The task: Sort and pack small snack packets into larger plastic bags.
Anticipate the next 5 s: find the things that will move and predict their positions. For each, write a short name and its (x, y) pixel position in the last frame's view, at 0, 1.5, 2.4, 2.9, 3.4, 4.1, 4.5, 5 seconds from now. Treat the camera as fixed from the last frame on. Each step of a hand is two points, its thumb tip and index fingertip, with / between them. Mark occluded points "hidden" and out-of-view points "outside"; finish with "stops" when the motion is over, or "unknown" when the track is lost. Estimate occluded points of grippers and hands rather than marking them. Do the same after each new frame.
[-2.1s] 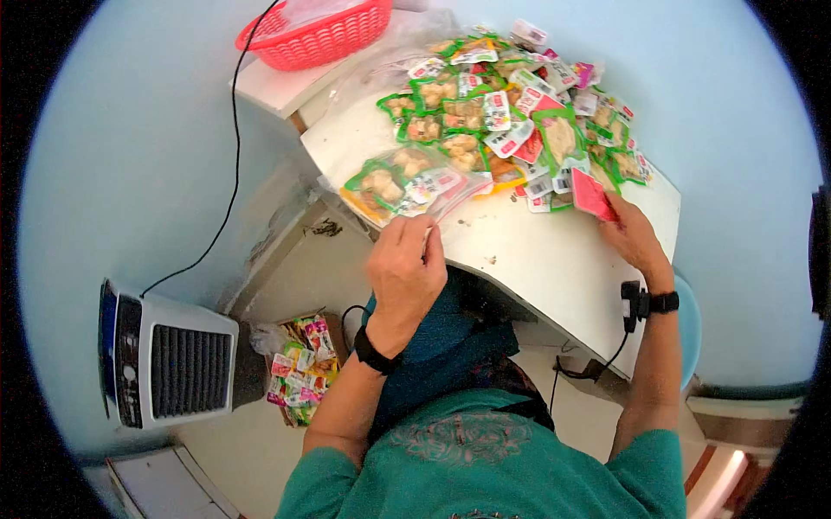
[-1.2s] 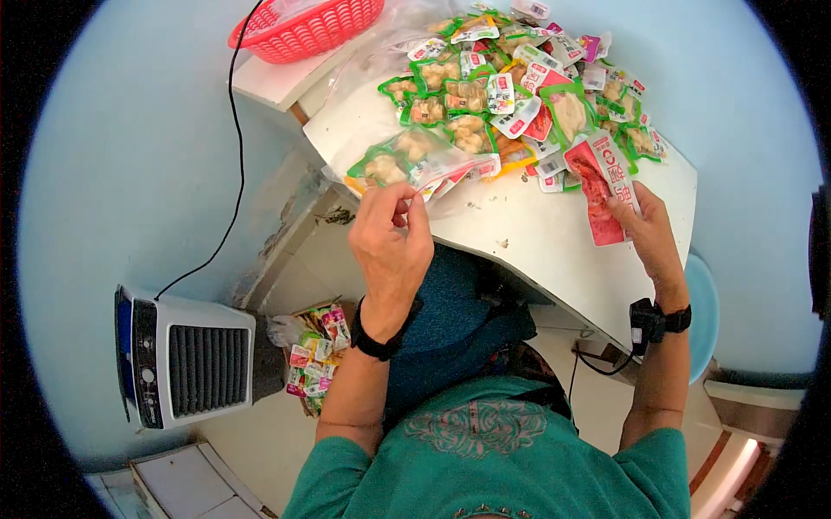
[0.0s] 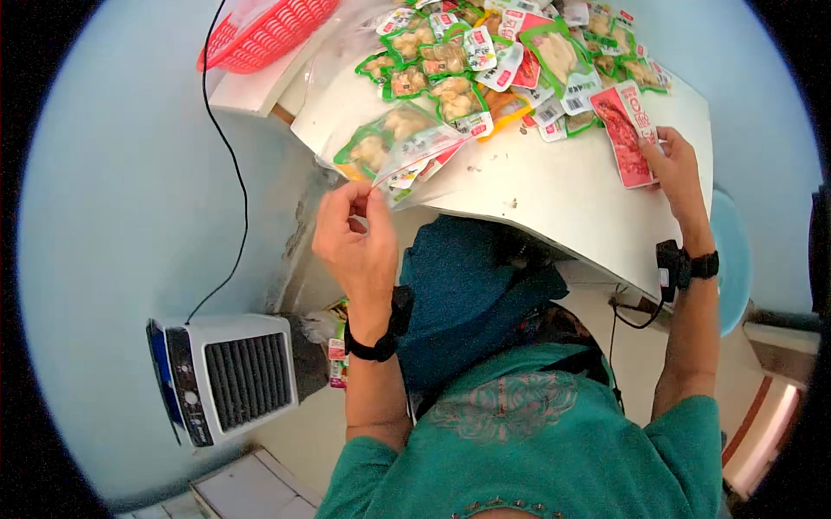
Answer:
red snack packet: (627, 134) (647, 162) stops
clear zip bag filled with snack packets: (400, 149) (404, 153) (383, 141) (415, 142) (479, 130) (515, 122) stops
left hand: (375, 189)/(371, 189) (410, 243)/(425, 216) (333, 187)/(332, 175) (271, 144)/(267, 135) (344, 145)/(335, 111) (463, 94)/(448, 68) (462, 80)/(448, 74) (450, 85)/(438, 83)
right hand: (643, 138)/(645, 135) (484, 137)/(474, 130) (462, 99)/(461, 91) outside/(501, 16) (568, 27)/(562, 56) (567, 28)/(567, 54) (570, 33)/(572, 49) (560, 49)/(560, 54)

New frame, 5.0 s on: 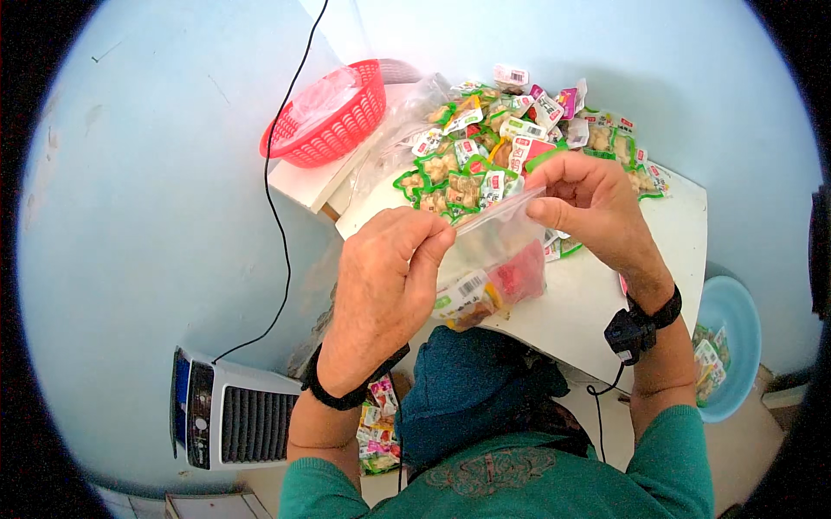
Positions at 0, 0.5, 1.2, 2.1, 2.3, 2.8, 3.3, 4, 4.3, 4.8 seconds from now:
left hand: (443, 237)/(436, 234) (439, 240)/(432, 242) (443, 245)/(436, 249) (403, 252)/(396, 245) (390, 261)/(385, 255) (401, 258)/(387, 249) (395, 253)/(383, 248) (430, 244)/(419, 229) (425, 238)/(415, 235) (428, 244)/(419, 239)
right hand: (530, 198)/(532, 201) (523, 206)/(527, 210) (501, 223)/(504, 222) (520, 200)/(520, 205) (521, 206)/(526, 209) (526, 194)/(525, 198) (528, 191)/(529, 194) (523, 200)/(524, 201) (533, 192)/(531, 195) (544, 176)/(548, 196)

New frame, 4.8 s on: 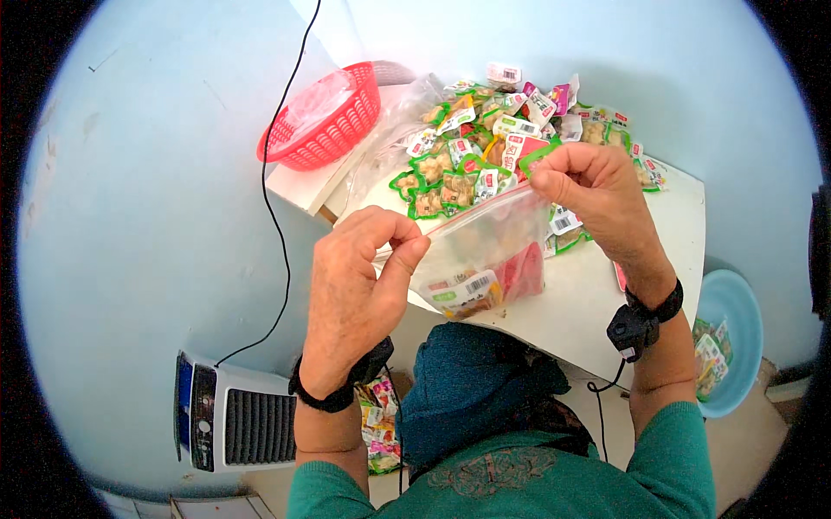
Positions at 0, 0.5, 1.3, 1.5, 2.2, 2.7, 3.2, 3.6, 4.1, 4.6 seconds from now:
clear zip bag filled with snack packets: (480, 256) (491, 259) (492, 257) (491, 260) (489, 281) (501, 298) (492, 301) (602, 280) (734, 342) (702, 326)
left hand: (419, 243)/(410, 238) (447, 237)/(438, 226) (444, 229)/(434, 230) (444, 237)/(434, 235) (461, 238)/(456, 249) (482, 270)/(482, 266) (482, 279)/(485, 276) (493, 270)/(507, 290) (560, 295)/(551, 306) (561, 299)/(552, 306)
right hand: (534, 173)/(538, 193) (533, 183)/(534, 193) (531, 191)/(533, 193) (519, 219)/(514, 196) (522, 328)/(521, 314) (533, 316)/(531, 241) (521, 310)/(511, 282) (653, 285)/(636, 280) (747, 346)/(747, 336) (714, 322)/(715, 316)

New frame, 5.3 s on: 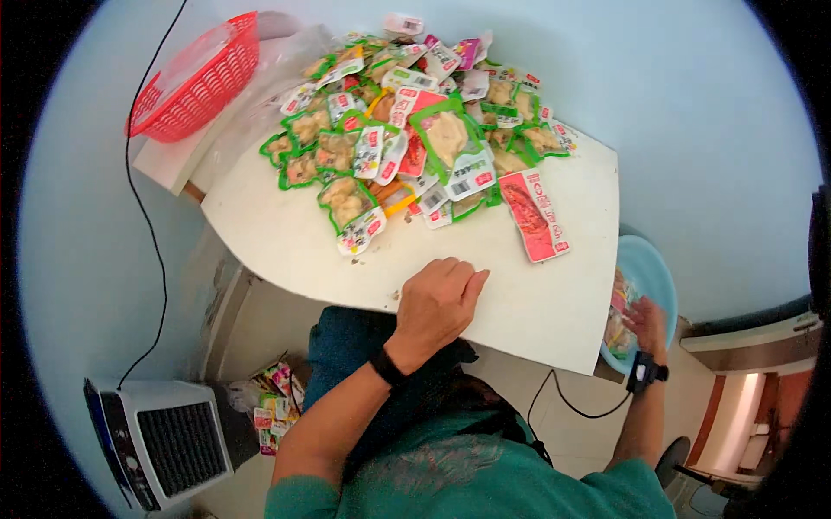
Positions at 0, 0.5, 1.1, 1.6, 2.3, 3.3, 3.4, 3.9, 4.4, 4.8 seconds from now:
clear plastic zip bag: (253, 110) (253, 110) (253, 110) (253, 110) (256, 107) (360, 179) (346, 191) (349, 202) (340, 221) (337, 246)
left hand: (480, 276)/(466, 281) (405, 247)/(397, 242) (301, 206)/(280, 190) (303, 206)/(281, 190) (299, 213)/(279, 194) (311, 221)/(287, 194) (339, 237)/(310, 201) (276, 263)/(298, 251) (311, 276)/(308, 268) (255, 299)/(248, 282)
right hand: (645, 297)/(636, 299) (559, 279)/(572, 236) (529, 240)/(551, 190) (280, 195)/(275, 156) (253, 157)/(242, 154) (377, 204)/(385, 139) (367, 218)/(370, 150) (390, 201)/(381, 159) (381, 228)/(349, 186) (403, 199)/(377, 156)

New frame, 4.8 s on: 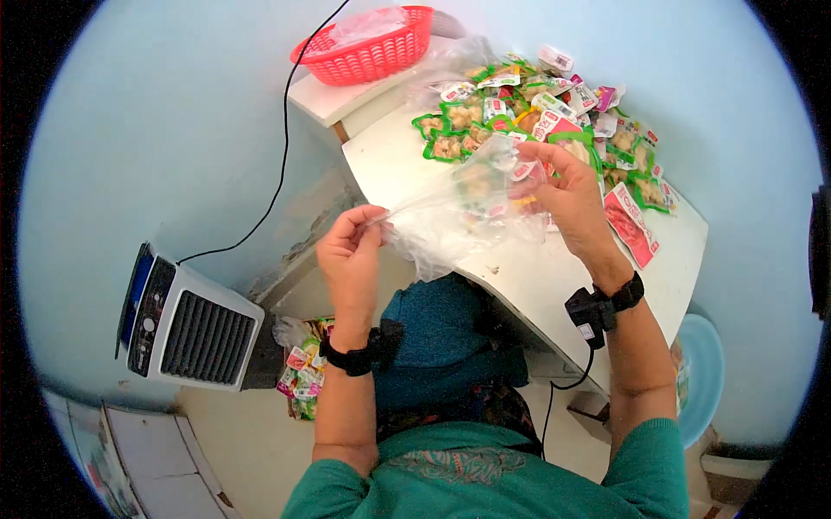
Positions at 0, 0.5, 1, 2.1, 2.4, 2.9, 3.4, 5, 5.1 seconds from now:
clear plastic zip bag: (465, 210) (449, 180) (461, 174) (450, 200) (451, 212) (424, 183) (425, 220) (417, 203) (418, 203)
left hand: (376, 225)/(377, 209) (370, 216)/(380, 212) (400, 226)/(405, 230) (366, 212)/(366, 206) (363, 213)/(361, 205) (345, 217)/(341, 206) (354, 222)/(355, 217) (450, 234)/(446, 227) (451, 234)/(447, 229)
right hand: (532, 190)/(521, 151) (531, 179)/(532, 131) (545, 173)/(548, 122) (550, 172)/(537, 141) (540, 171)/(535, 176) (523, 208)/(522, 207) (505, 249)/(490, 234) (509, 222)/(503, 215) (509, 222)/(505, 216)

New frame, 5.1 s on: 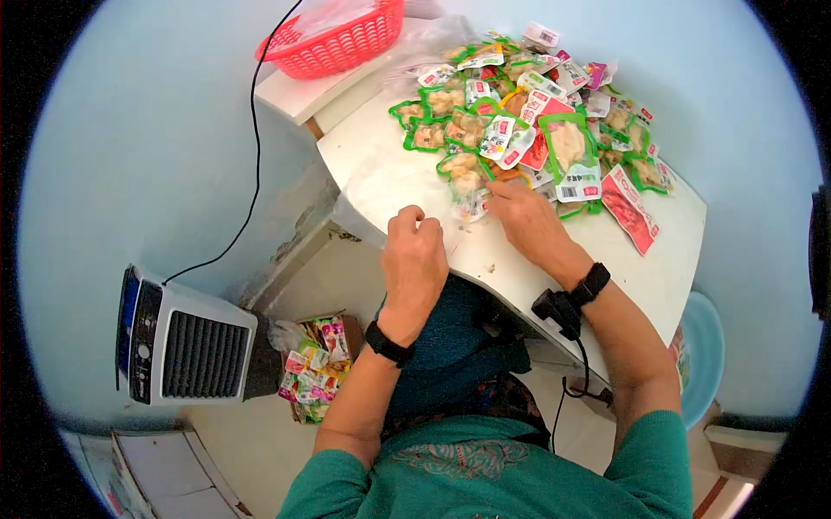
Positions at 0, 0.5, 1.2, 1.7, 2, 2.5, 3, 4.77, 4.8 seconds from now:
red snack packet: (630, 209) (630, 209) (630, 209) (630, 209) (630, 209) (630, 209) (630, 209) (580, 299) (575, 295)
clear plastic zip bag: (403, 201) (419, 199) (449, 226) (461, 220) (485, 216) (491, 208) (492, 209) (488, 216) (489, 215)
green and white snack packet: (466, 180) (527, 221) (570, 246) (575, 265) (548, 251) (475, 218) (456, 218) (473, 226) (473, 226)
left hand: (441, 231)/(436, 227) (450, 224)/(449, 222) (506, 246)/(509, 241) (524, 246)/(524, 236) (542, 259)/(541, 251) (537, 257)/(537, 250) (526, 247)/(527, 240) (524, 280)/(530, 264) (525, 280)/(531, 265)
right hand: (502, 213)/(497, 207) (569, 212)/(560, 215) (594, 263)/(603, 254) (597, 267)/(593, 247) (557, 266)/(545, 244) (508, 246)/(499, 233) (490, 248)/(481, 240) (601, 311)/(595, 287) (597, 310)/(591, 285)

